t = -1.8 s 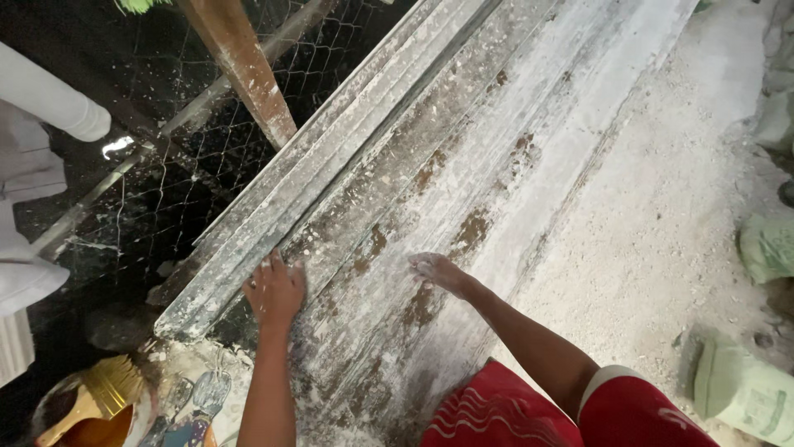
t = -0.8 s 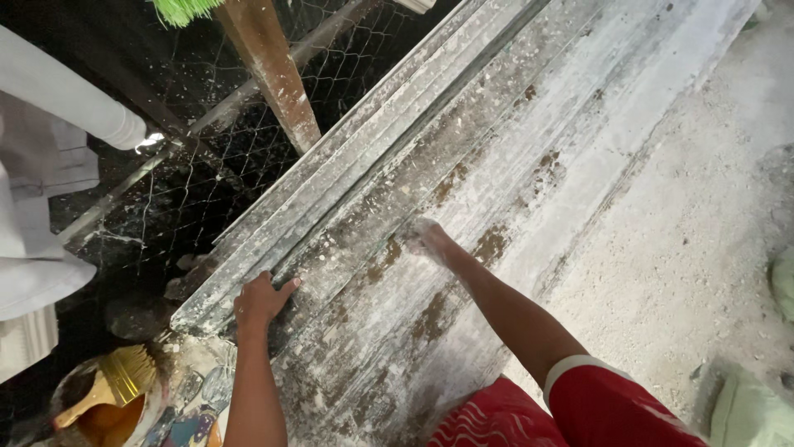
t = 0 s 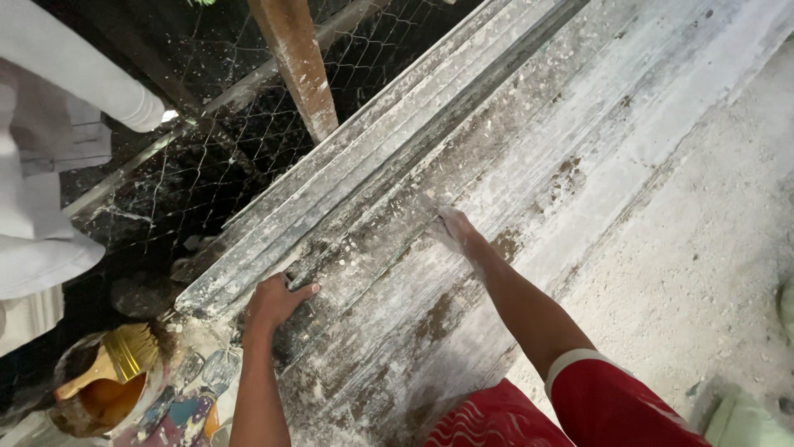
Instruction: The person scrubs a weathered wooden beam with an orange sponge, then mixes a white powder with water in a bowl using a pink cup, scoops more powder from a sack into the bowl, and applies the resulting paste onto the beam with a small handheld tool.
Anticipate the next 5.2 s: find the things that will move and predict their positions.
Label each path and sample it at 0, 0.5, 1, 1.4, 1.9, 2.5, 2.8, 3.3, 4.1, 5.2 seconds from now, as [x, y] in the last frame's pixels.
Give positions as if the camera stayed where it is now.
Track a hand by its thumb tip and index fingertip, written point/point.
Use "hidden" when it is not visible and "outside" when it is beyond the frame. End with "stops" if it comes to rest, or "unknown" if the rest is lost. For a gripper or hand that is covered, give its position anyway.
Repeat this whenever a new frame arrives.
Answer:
long plaster-stained metal mold: [459, 151] [461, 146] [493, 109] [493, 109] [514, 102] [515, 107] [517, 107] [537, 117] [576, 175] [591, 190]
left hand: [322, 290]/[291, 296] [317, 284]/[278, 280] [377, 206]/[369, 205] [452, 145]/[430, 132] [464, 134]/[424, 141] [459, 140]/[423, 159] [459, 138]/[428, 153] [467, 165]/[438, 179] [519, 223]/[486, 247] [530, 231]/[497, 255]
right hand: [429, 200]/[419, 203] [448, 216]/[460, 221] [508, 172]/[508, 168] [560, 135]/[549, 129] [567, 36]/[571, 9] [566, 35]/[571, 33] [569, 27]/[573, 30] [578, 45]/[586, 47] [620, 97]/[615, 97] [632, 111]/[622, 105]

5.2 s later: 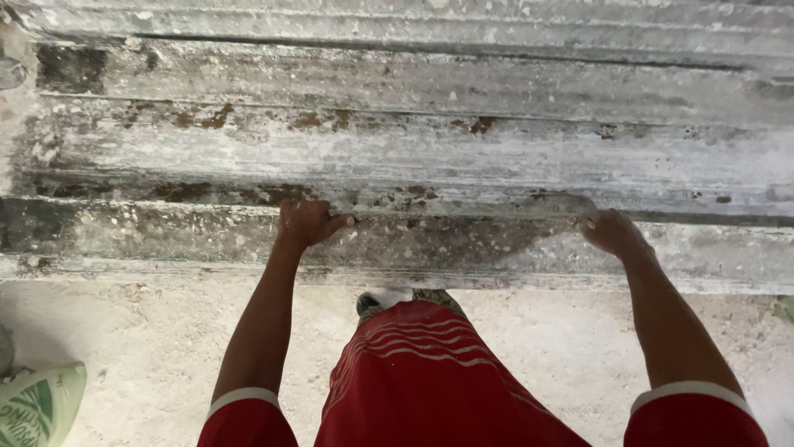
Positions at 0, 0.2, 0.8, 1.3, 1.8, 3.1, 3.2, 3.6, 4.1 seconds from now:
long plaster-stained metal mold: [447, 87] [447, 87] [447, 87] [447, 87] [466, 99] [460, 160] [460, 162] [462, 173] [457, 162]
left hand: [359, 220]/[327, 218] [360, 219]/[329, 210] [343, 170]/[335, 170] [378, 88]/[368, 57] [399, 47]/[377, 48] [365, 78]/[354, 99] [363, 82]/[354, 95] [362, 98]/[356, 103] [361, 81]/[353, 99]
right hand: [573, 222]/[576, 211] [567, 219]/[566, 214] [521, 198]/[529, 200] [546, 103]/[560, 100] [565, 69]/[563, 62] [567, 124]/[576, 129] [567, 128]/[575, 131] [563, 142]/[572, 150] [559, 126]/[572, 136]

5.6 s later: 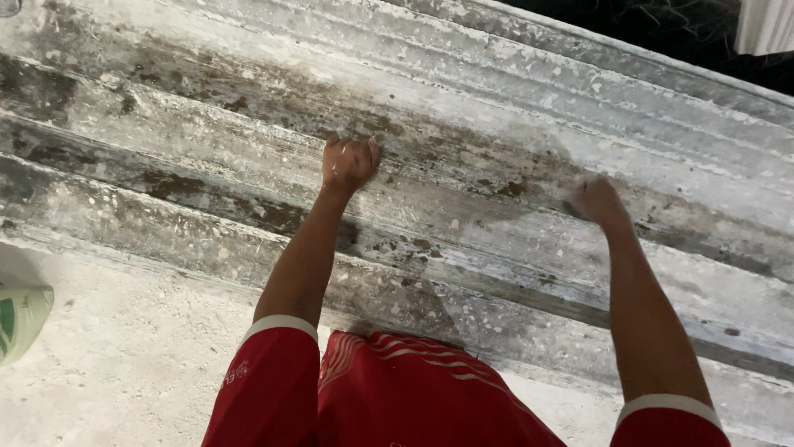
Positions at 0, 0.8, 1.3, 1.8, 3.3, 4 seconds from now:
long plaster-stained metal mold: [459, 217] [416, 199] [315, 164] [200, 133] [182, 133] [190, 145]
left hand: [381, 126]/[373, 141] [320, 157]/[309, 137] [91, 183]/[60, 167] outside [61, 101]/[82, 136] [57, 91]/[83, 132]
right hand: [557, 184]/[571, 198] [499, 148]/[491, 141] [287, 119]/[291, 112] [124, 95]/[117, 88] [71, 73]/[87, 66] [79, 72]/[95, 69]

